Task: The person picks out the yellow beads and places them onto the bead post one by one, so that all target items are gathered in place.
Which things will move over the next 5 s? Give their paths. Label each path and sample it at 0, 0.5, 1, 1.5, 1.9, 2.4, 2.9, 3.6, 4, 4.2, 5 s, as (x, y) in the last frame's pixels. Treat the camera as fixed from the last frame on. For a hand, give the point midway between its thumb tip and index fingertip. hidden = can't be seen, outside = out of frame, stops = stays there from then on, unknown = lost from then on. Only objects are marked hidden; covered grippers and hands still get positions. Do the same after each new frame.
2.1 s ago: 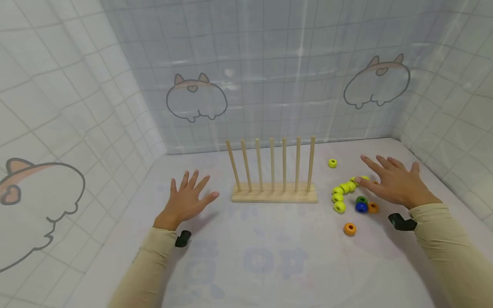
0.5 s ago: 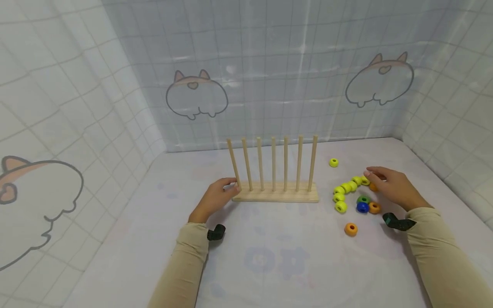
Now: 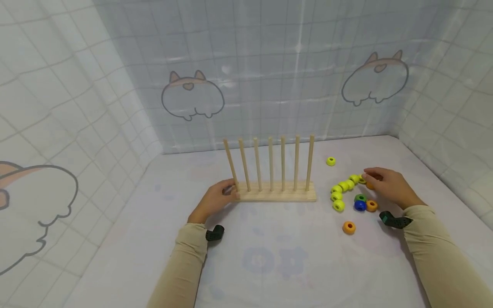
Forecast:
yellow bead: (362, 179) (362, 179) (362, 177) (362, 177) (363, 177) (367, 171) (368, 165) (363, 166) (353, 167) (349, 167) (343, 163)
right hand: (359, 174) (358, 176) (358, 176) (358, 177) (359, 175) (365, 170) (367, 165) (360, 164) (351, 164) (347, 165) (337, 161)

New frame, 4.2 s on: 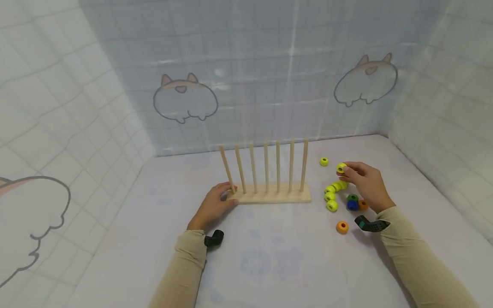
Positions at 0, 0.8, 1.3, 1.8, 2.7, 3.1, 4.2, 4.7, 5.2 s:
yellow bead: (341, 169) (336, 164) (328, 161) (327, 156) (328, 147) (327, 140) (315, 132) (312, 134) (310, 133)
right hand: (339, 166) (330, 162) (324, 160) (324, 153) (322, 144) (321, 138) (309, 130) (306, 131) (303, 131)

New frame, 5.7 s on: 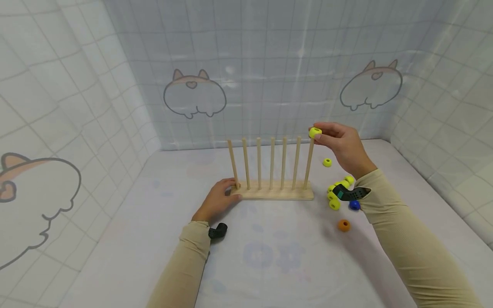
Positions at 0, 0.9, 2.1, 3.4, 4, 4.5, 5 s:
yellow bead: (315, 133) (314, 132) (314, 136) (305, 187) stops
right hand: (309, 131) (308, 130) (307, 134) (308, 136) (319, 142) (338, 151) (350, 157)

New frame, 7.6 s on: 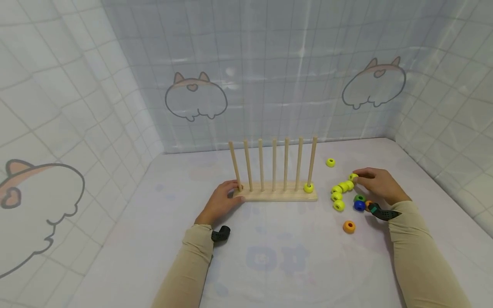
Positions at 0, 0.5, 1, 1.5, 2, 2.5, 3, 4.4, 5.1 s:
yellow bead: (354, 178) (360, 171) (365, 167) (363, 166) (362, 165) (357, 165) (353, 164) (344, 164) (337, 163)
right hand: (348, 176) (356, 168) (363, 162) (359, 161) (357, 162) (353, 162) (349, 161) (339, 160) (332, 160)

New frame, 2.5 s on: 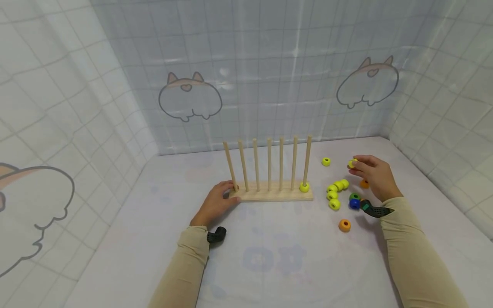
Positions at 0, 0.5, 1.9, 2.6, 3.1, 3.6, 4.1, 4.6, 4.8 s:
yellow bead: (352, 163) (348, 163) (339, 163) (332, 162) (329, 160) (326, 158) (321, 157) stops
right hand: (349, 161) (344, 160) (334, 159) (328, 159) (324, 158) (320, 157) (315, 155) stops

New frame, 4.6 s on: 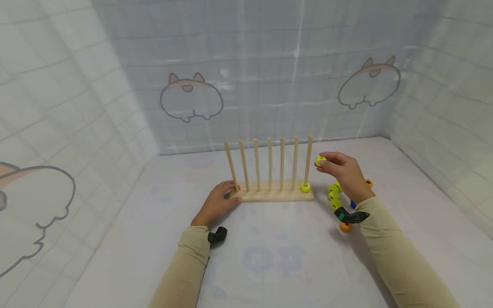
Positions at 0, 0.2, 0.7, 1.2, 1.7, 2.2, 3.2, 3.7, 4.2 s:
yellow bead: (320, 161) (319, 160) (319, 156) (320, 150) (320, 146) (322, 142) (320, 134) (318, 131) (313, 130)
right hand: (314, 158) (314, 158) (313, 152) (314, 146) (315, 142) (317, 139) (315, 131) (312, 128) (307, 126)

